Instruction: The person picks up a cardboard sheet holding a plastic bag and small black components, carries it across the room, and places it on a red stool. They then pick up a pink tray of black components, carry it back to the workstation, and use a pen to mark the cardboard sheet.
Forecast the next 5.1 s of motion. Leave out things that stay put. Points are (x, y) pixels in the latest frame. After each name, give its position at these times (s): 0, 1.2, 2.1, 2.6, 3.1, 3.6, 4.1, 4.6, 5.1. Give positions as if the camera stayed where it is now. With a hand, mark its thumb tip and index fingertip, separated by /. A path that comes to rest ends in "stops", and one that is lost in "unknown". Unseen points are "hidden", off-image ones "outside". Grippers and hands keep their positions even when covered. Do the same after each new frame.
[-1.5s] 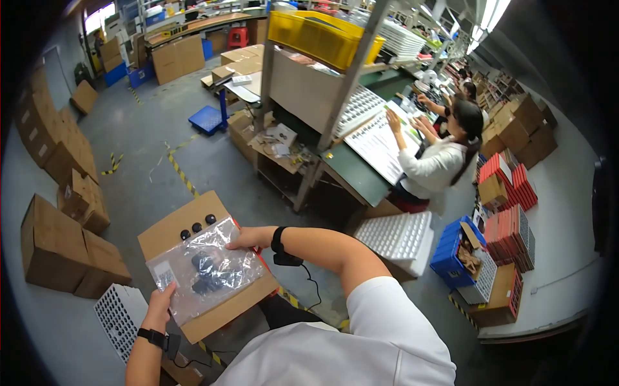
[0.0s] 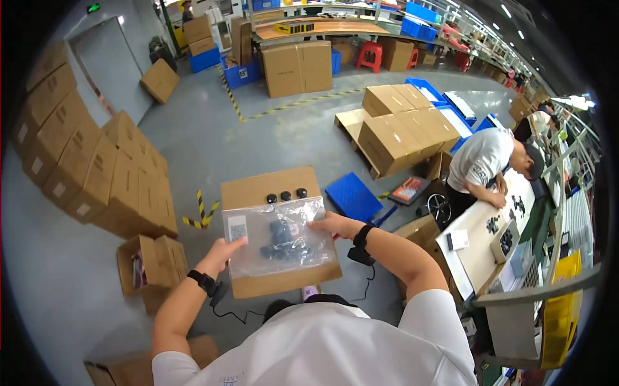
cardboard sheet with plastic bag and black parts: (279, 233) (299, 65) (352, 42) (377, 39) (402, 40) (423, 45) (442, 53) (458, 57) (467, 62)
left hand: (244, 238)/(245, 239) (284, 60)/(281, 66) (341, 37)/(339, 40) (368, 33)/(367, 36) (394, 34)/(393, 36) (417, 40)/(414, 42) (438, 47)/(435, 49) (454, 52)/(452, 54) (464, 58)/(462, 59)
right hand: (309, 225)/(310, 221) (315, 63)/(316, 69) (361, 42)/(362, 46) (385, 41)/(387, 45) (408, 43)/(409, 46) (429, 48)/(430, 51) (448, 56)/(449, 60) (463, 61)/(463, 64) (473, 65)/(473, 67)

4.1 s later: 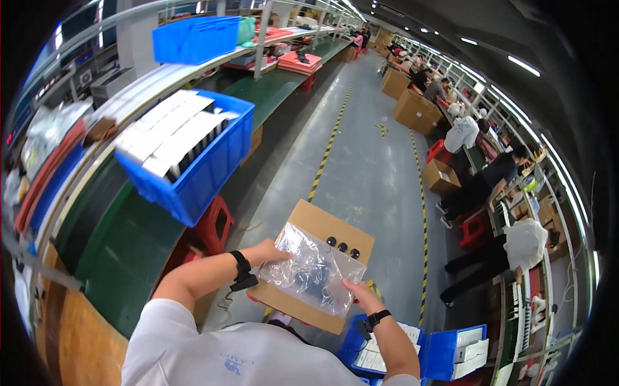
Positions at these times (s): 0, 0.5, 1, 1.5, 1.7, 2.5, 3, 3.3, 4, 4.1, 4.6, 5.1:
cardboard sheet with plastic bag and black parts: (312, 267) (350, 180) (357, 136) (351, 105) (349, 100) (346, 86) (338, 88) (330, 92) (322, 100) stops
left hand: (290, 256)/(278, 252) (336, 168)/(326, 171) (348, 128)/(339, 132) (343, 100)/(337, 104) (343, 94)/(337, 97) (343, 82)/(340, 86) (335, 89)/(332, 91) (327, 92)/(325, 95) (318, 101)/(315, 106) stops
right hand: (345, 277)/(345, 277) (372, 190)/(371, 194) (376, 142)/(375, 146) (367, 108)/(366, 111) (364, 103)/(364, 106) (355, 87)/(353, 89) (346, 86)/(344, 88) (336, 89)/(334, 91) (323, 96)/(320, 97) (323, 97)/(321, 96) (327, 100)/(327, 99) (329, 97)/(330, 96)

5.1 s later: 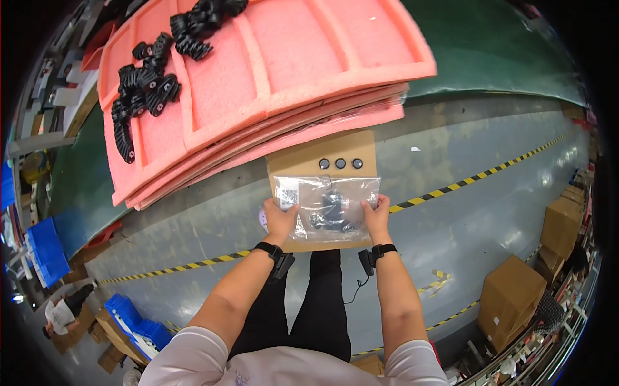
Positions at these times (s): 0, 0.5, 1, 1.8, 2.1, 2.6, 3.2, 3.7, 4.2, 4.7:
cardboard sheet with plastic bag and black parts: (324, 193) (390, 227) (480, 210) hidden hidden hidden hidden hidden hidden hidden
left hand: (296, 207)/(273, 199) (357, 236)/(334, 220) (466, 227)/(439, 207) unknown
right hand: (363, 202)/(375, 196) (419, 248)/(433, 244) (501, 227)/(510, 221) unknown

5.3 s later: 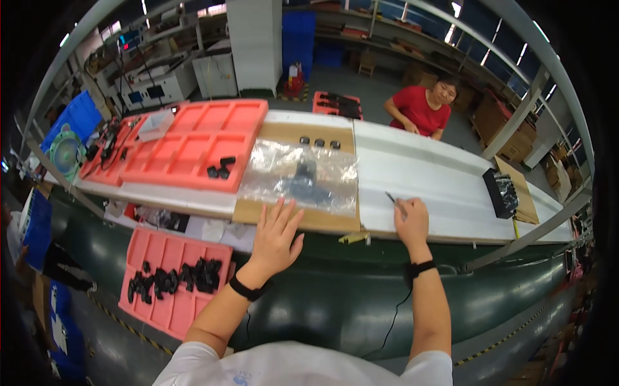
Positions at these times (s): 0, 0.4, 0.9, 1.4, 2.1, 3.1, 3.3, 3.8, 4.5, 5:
left hand: (295, 235)/(301, 211) (300, 262)/(305, 246) (322, 278)/(324, 267) (314, 297)/(313, 290) (243, 361)/(242, 359) (188, 366)/(194, 365) (186, 347)/(189, 347) (208, 311)/(210, 311) (234, 303)/(236, 303) (237, 320)/(237, 318)
right hand: (399, 206)/(400, 199) (397, 203)/(400, 199) (399, 201)/(402, 200) (399, 201)/(400, 197) (399, 212)/(399, 200) (276, 313)/(276, 304) (287, 295)/(285, 287) (380, 213)/(377, 206) (342, 144)/(336, 136) (348, 157)/(339, 150)

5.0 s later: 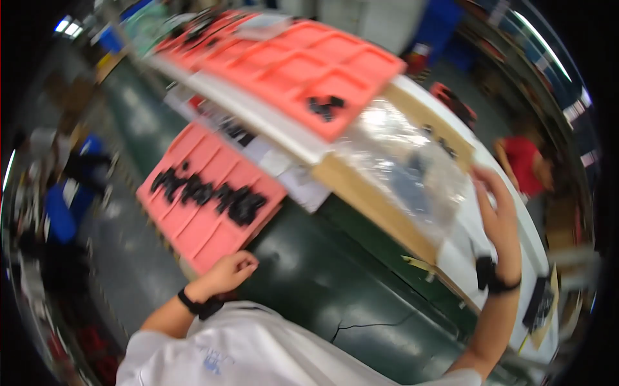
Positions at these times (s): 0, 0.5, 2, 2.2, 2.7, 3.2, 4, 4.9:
pink foam tray of curved black components: (210, 196) (210, 196) (210, 192) (218, 191) (210, 196) (207, 192) (220, 229) (347, 328)
left hand: (253, 269)/(254, 266) (206, 267)/(207, 266) (158, 192)/(159, 186) (161, 188)/(163, 182) (159, 186)/(159, 183) (157, 184)/(156, 179) (153, 228)/(160, 217) (270, 303)/(276, 299)
right hand: (476, 192)/(472, 177) (317, 319)/(314, 312) (281, 230)/(277, 228) (296, 232)/(289, 229) (282, 236)/(280, 239) (287, 236)/(282, 241) (316, 272)/(309, 272) (388, 369)/(378, 365)

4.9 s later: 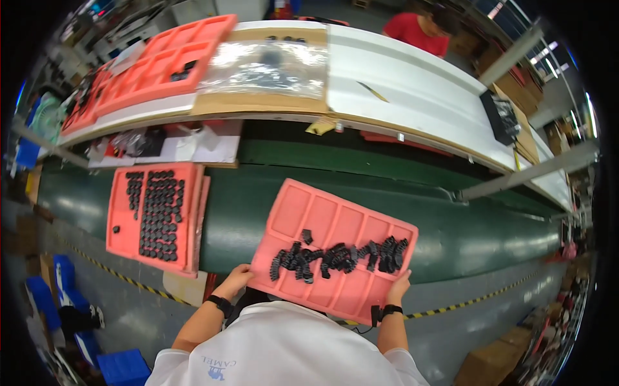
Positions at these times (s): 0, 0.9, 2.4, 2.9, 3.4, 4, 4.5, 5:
pink foam tray of curved black components: (334, 251) (315, 207) (305, 176) (300, 173) stops
left hand: (253, 275)/(256, 269) (251, 248)/(241, 233) (247, 215)/(239, 211) (243, 213)/(233, 215) (241, 238)/(235, 237) (237, 261)/(230, 252) (241, 262)/(236, 251) (240, 261)/(235, 250)
right hand: (409, 268)/(398, 274) (395, 206)/(383, 208) (378, 163)/(374, 163) (373, 224)/(383, 212) (343, 245)/(348, 231) (331, 278)/(336, 262) (331, 284)/(337, 268) (331, 283)/(337, 267)

